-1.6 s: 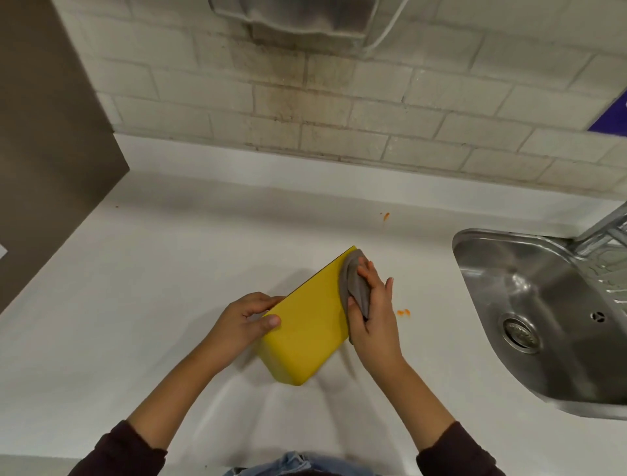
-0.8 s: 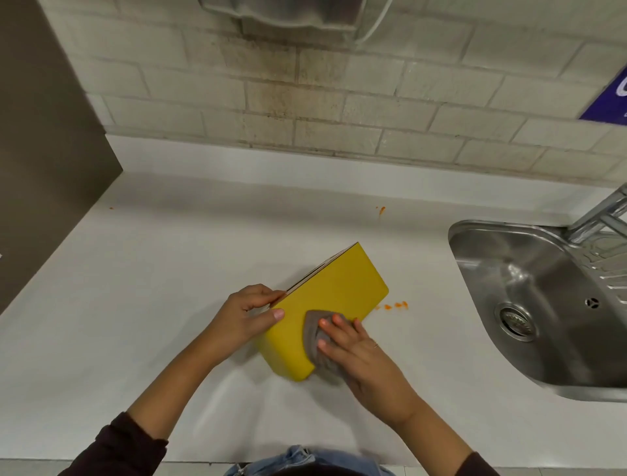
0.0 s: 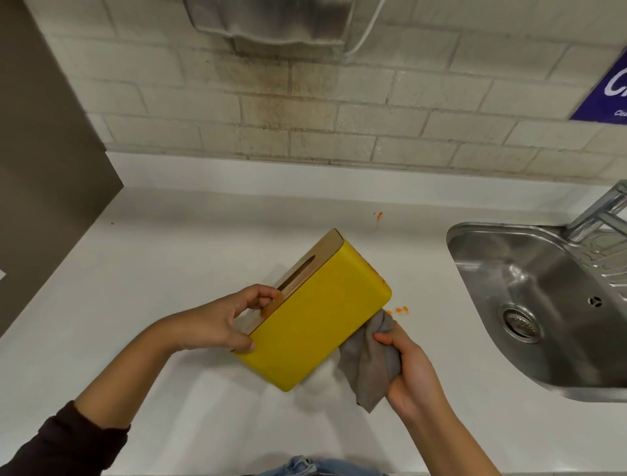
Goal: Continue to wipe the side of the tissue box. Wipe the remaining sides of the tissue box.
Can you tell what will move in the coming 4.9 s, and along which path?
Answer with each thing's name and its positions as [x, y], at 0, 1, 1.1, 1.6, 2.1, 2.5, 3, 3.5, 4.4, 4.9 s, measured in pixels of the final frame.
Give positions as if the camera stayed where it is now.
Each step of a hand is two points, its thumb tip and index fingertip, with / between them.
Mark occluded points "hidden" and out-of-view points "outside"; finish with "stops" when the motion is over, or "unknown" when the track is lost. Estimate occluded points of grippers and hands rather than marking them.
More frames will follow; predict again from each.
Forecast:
yellow tissue box: [312, 309] [291, 318] [292, 318] [295, 320] [295, 319] [294, 315] [299, 310] [300, 308] [303, 306] [302, 301]
grey cleaning rag: [370, 358] [351, 288] [340, 287] [342, 296] [329, 310] [320, 306] [319, 314] [317, 303] [324, 313] [307, 325]
left hand: [259, 348]/[284, 295] [258, 293]/[270, 296] [262, 294]/[272, 295] [261, 296]/[272, 294] [269, 299]/[279, 292] [265, 289]/[277, 287] [270, 290]/[279, 289] [272, 288]/[280, 289] [279, 289]/[284, 285] [274, 283]/[279, 285]
right hand: [372, 337]/[362, 318] [342, 279]/[339, 255] [331, 284]/[325, 247] [342, 299]/[323, 271] [333, 309]/[315, 283] [316, 299]/[304, 272] [320, 313]/[308, 280] [312, 301]/[300, 270] [319, 317]/[304, 297] [308, 330]/[287, 313]

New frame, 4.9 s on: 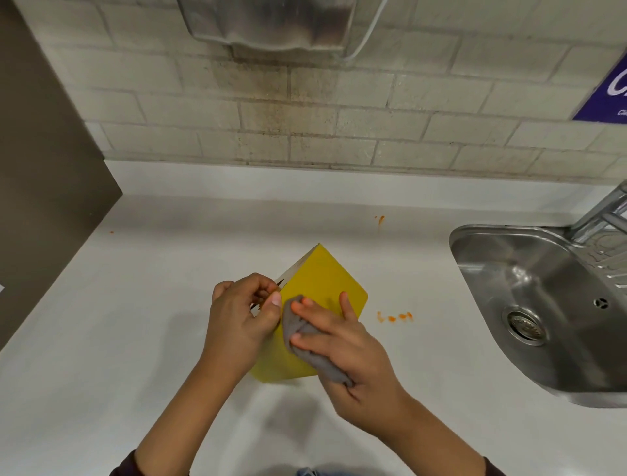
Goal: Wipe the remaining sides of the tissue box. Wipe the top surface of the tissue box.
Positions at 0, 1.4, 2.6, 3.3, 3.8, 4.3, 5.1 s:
yellow tissue box: [306, 314] [288, 361] [276, 361] [281, 362] [287, 364] [281, 365] [266, 368]
grey cleaning rag: [312, 340] [419, 378] [352, 393] [352, 402] [279, 413] [347, 404] [302, 364]
left hand: [277, 297]/[282, 298] [370, 383]/[322, 354] [243, 425]/[223, 298] [243, 423]/[225, 298] [243, 424]/[225, 299] [244, 423]/[227, 301] [270, 390]/[261, 397]
right hand: [313, 345]/[291, 327] [419, 346]/[413, 330] [355, 388]/[349, 356] [350, 389]/[344, 368] [273, 402]/[272, 376] [362, 376]/[354, 362] [333, 341]/[312, 321]

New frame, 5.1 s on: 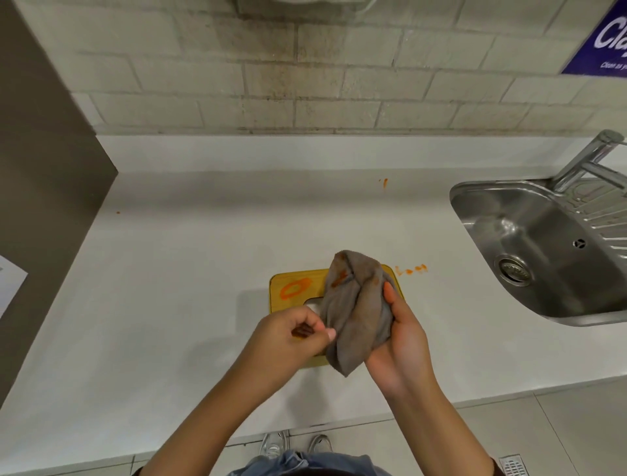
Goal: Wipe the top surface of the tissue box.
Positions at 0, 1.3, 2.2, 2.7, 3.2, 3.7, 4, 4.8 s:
grey cleaning rag: [356, 310] [366, 338] [327, 320] [292, 333] [310, 334] [376, 335] [393, 302] [372, 277]
left hand: [336, 332]/[329, 339] [351, 301]/[341, 298] [305, 374]/[266, 263] [302, 368]/[262, 265] [303, 369]/[262, 265] [312, 371]/[273, 262] [311, 363]/[269, 261] [313, 361]/[266, 261]
right hand: [383, 287]/[358, 273] [373, 318]/[355, 299] [318, 326]/[325, 286] [286, 351]/[270, 330] [301, 355]/[287, 337] [370, 349]/[356, 325] [393, 306]/[384, 284] [368, 292]/[358, 264]

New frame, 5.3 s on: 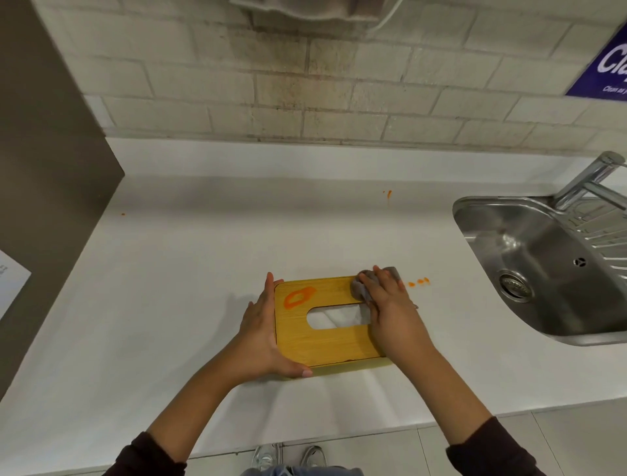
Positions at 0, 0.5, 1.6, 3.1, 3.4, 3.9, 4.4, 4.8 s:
yellow tissue box: [340, 323] [340, 322] [343, 320] [342, 321] [339, 322] [338, 324] [334, 326] [327, 324]
grey cleaning rag: [372, 285] [371, 283] [299, 286] [312, 333] [375, 328] [381, 292] [366, 313] [460, 336]
left hand: [315, 372]/[271, 271] [316, 372]/[271, 271] [315, 371]/[264, 272] [314, 385]/[261, 269] [313, 374]/[265, 268] [313, 377]/[271, 269] [314, 304]/[310, 274] [419, 297]/[432, 301]
right hand: [375, 298]/[362, 273] [373, 294]/[362, 269] [302, 298]/[287, 276] [326, 351]/[296, 343] [394, 348]/[361, 339] [392, 307]/[373, 287] [382, 318]/[360, 293] [491, 317]/[486, 302]

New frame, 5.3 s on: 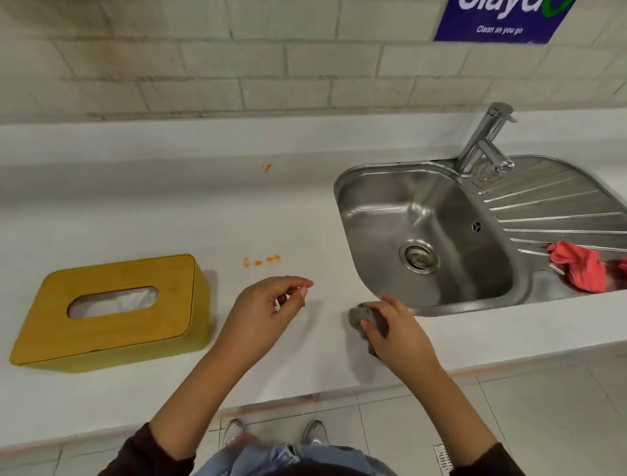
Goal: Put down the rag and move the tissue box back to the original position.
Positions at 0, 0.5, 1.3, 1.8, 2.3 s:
yellow tissue box: [116, 312] [116, 312] [134, 305] [187, 196] [203, 157]
left hand: [305, 289]/[316, 285] [174, 283]/[184, 277] [82, 292]/[57, 273] [147, 179]/[132, 166] [170, 139]/[162, 140]
right hand: [363, 319]/[361, 308] [273, 297]/[272, 291] [186, 277]/[200, 258] [231, 173]/[240, 167] [240, 139]/[246, 141]

